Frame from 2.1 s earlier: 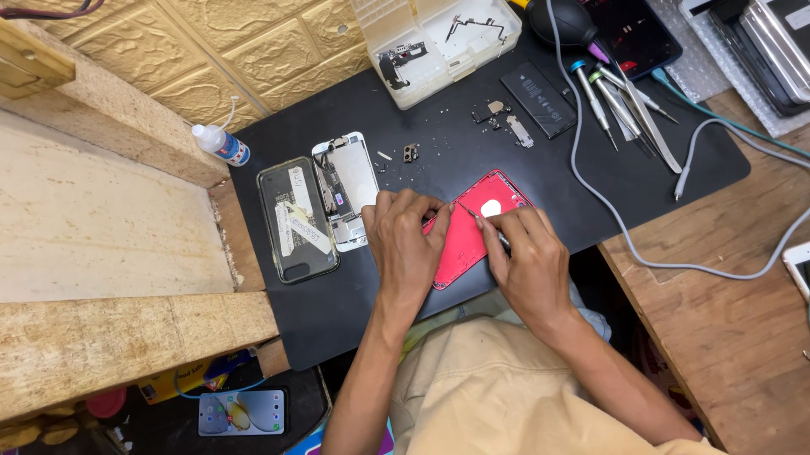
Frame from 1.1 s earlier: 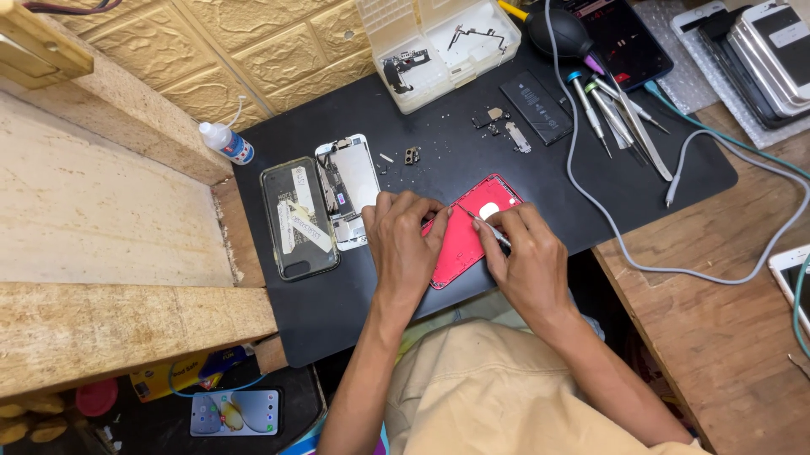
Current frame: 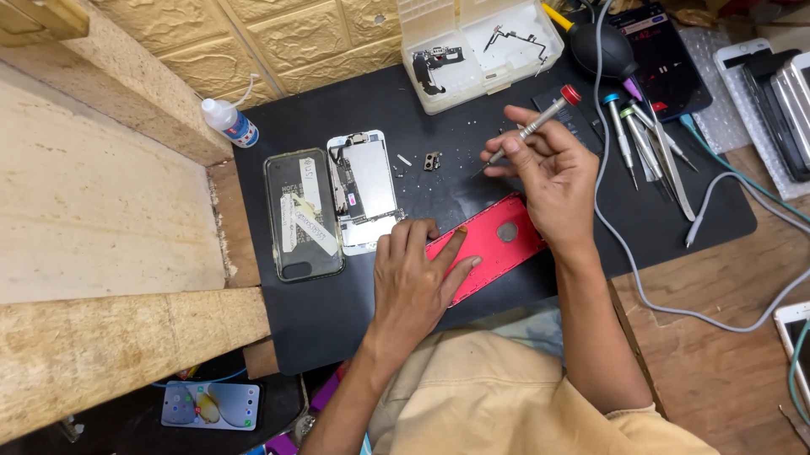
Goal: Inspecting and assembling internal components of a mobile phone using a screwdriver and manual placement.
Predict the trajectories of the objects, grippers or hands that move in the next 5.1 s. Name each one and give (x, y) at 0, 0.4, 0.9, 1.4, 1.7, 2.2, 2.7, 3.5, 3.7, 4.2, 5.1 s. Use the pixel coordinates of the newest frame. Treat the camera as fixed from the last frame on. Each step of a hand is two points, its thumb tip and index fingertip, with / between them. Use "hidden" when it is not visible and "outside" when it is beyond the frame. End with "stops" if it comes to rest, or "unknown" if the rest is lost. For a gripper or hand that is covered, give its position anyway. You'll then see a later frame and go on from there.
silver screwdriver with red cap: (530, 129) (532, 134) (489, 145) (467, 151) (468, 153) (496, 149) (495, 152) (566, 242) (551, 259) (524, 269) (520, 270)
left hand: (474, 256)/(461, 232) (477, 252)/(464, 227) (480, 252)/(461, 225) (479, 252)/(459, 225) (478, 252)/(459, 225) (477, 253)/(460, 227) (477, 254)/(461, 228) (449, 241)/(447, 228) (443, 239)/(448, 234) (449, 241)/(454, 239) (451, 241)/(456, 239)
right hand: (506, 139)/(508, 111) (510, 143)/(561, 92) (472, 159)/(507, 115) (453, 166)/(480, 127) (454, 167)/(483, 129) (487, 158)/(515, 119) (488, 160)/(515, 119) (550, 240)/(585, 239) (534, 262)/(558, 261) (517, 263)/(517, 258) (513, 262)/(511, 259)

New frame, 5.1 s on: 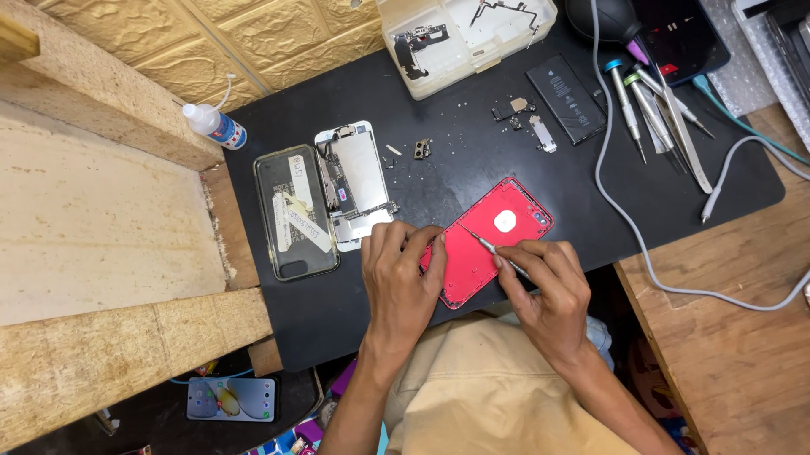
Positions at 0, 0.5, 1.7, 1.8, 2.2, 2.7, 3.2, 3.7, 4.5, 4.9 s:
right hand: (501, 254)/(498, 251) (492, 268)/(494, 266) (506, 259)/(507, 259) (505, 258)/(506, 258) (499, 256)/(499, 256) (499, 256)/(498, 257) stops

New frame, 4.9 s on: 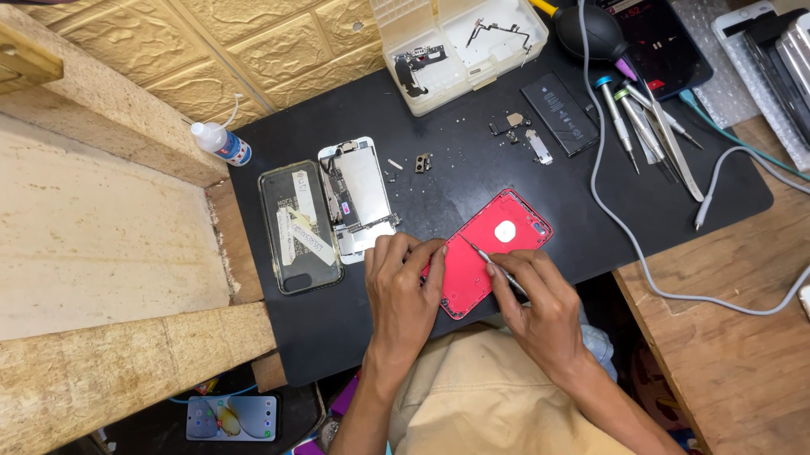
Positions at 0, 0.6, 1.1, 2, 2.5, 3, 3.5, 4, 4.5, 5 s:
red phone back housing: (485, 253) (484, 254) (484, 254) (484, 256) (479, 257) (475, 241) (478, 241) (482, 238) (479, 228) (477, 227)
silver screwdriver with red cap: (506, 274) (505, 272) (505, 273) (507, 277) (559, 276) (606, 259) (673, 228) (669, 165) (638, 132) (638, 132)
left hand: (440, 246)/(443, 244) (440, 247)/(443, 246) (439, 247)/(444, 245) (438, 248)/(443, 246) (444, 251)/(439, 247) (427, 221)/(429, 225) (457, 256)/(432, 227) (475, 279)/(444, 233) (471, 276)/(414, 204) (469, 272)/(412, 209)
right hand: (494, 264)/(490, 262) (485, 265)/(502, 260) (486, 262)/(499, 265) (485, 255)/(501, 253) (533, 251)/(540, 254) (603, 243)/(603, 251) (665, 238)/(662, 225) (647, 156)/(645, 142) (544, 243)/(540, 171) (528, 244)/(508, 183)

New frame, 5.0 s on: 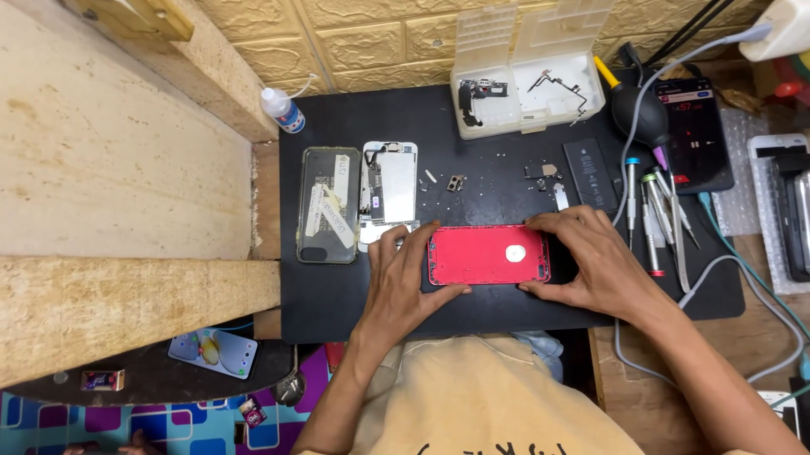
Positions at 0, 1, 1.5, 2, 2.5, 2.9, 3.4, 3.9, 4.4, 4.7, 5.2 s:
left hand: (469, 292)/(438, 223) (468, 286)/(444, 233) (467, 285)/(442, 235) (469, 287)/(443, 236) (468, 288)/(443, 233) (469, 290)/(444, 232) (472, 291)/(441, 232) (448, 281)/(441, 247) (464, 297)/(460, 276) (495, 313)/(481, 282) (458, 278)/(439, 235)
right hand: (526, 282)/(527, 226) (526, 283)/(527, 224) (525, 285)/(529, 222) (555, 240)/(556, 221) (538, 229)/(538, 223) (527, 240)/(529, 225) (532, 228)/(531, 226) (515, 207)/(509, 196) (549, 219)/(541, 191) (530, 252)/(516, 237) (503, 313)/(505, 237)

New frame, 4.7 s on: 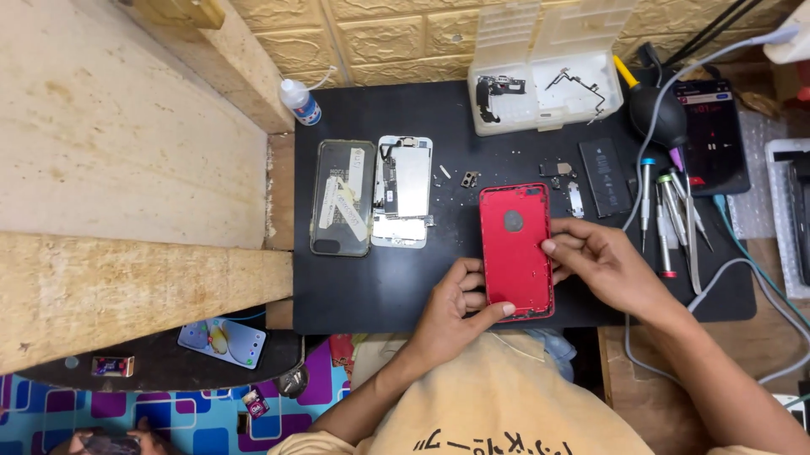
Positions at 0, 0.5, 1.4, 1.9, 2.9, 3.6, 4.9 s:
red phone back housing: (516, 253) (511, 259) (501, 244) stops
left hand: (510, 306)/(495, 274) (474, 270)/(455, 227) (459, 274)/(441, 235) (457, 271)/(444, 236) (455, 269)/(441, 239) (456, 271)/(444, 240) (459, 273)/(448, 243)
right hand: (546, 245)/(531, 231) (518, 305)/(522, 230) (513, 276)/(504, 219) (513, 271)/(514, 222) (585, 207)/(587, 197) (575, 171)/(574, 167) (570, 170)/(565, 154)

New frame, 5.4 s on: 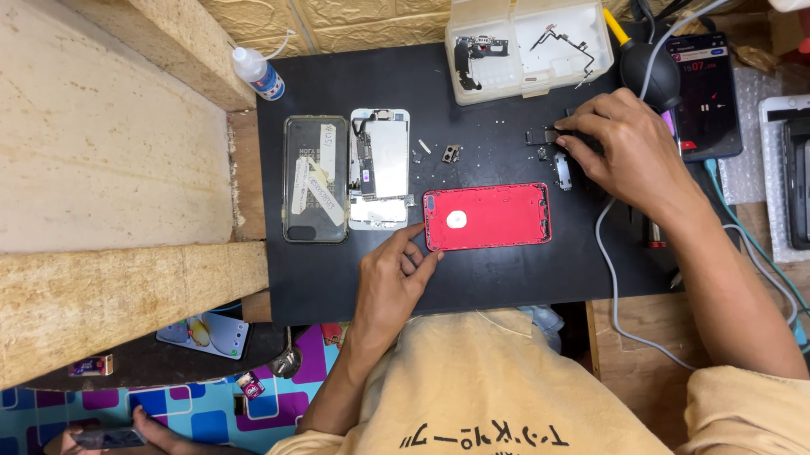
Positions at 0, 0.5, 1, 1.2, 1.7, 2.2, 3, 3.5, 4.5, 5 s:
left hand: (439, 254)/(426, 224) (439, 252)/(426, 230) (435, 252)/(424, 232) (435, 251)/(425, 233) (437, 253)/(424, 234) (434, 252)/(423, 231) (435, 252)/(424, 230) (437, 254)/(427, 232) (437, 252)/(437, 243) (440, 250)/(440, 244)
right hand: (561, 141)/(557, 123) (549, 200)/(554, 189) (503, 288)/(511, 286) (501, 283)/(507, 280) (468, 167)/(464, 153) (452, 164)/(447, 147) (471, 150)/(467, 138) (491, 153)/(484, 150) (533, 188)/(526, 183) (568, 166)/(563, 164)

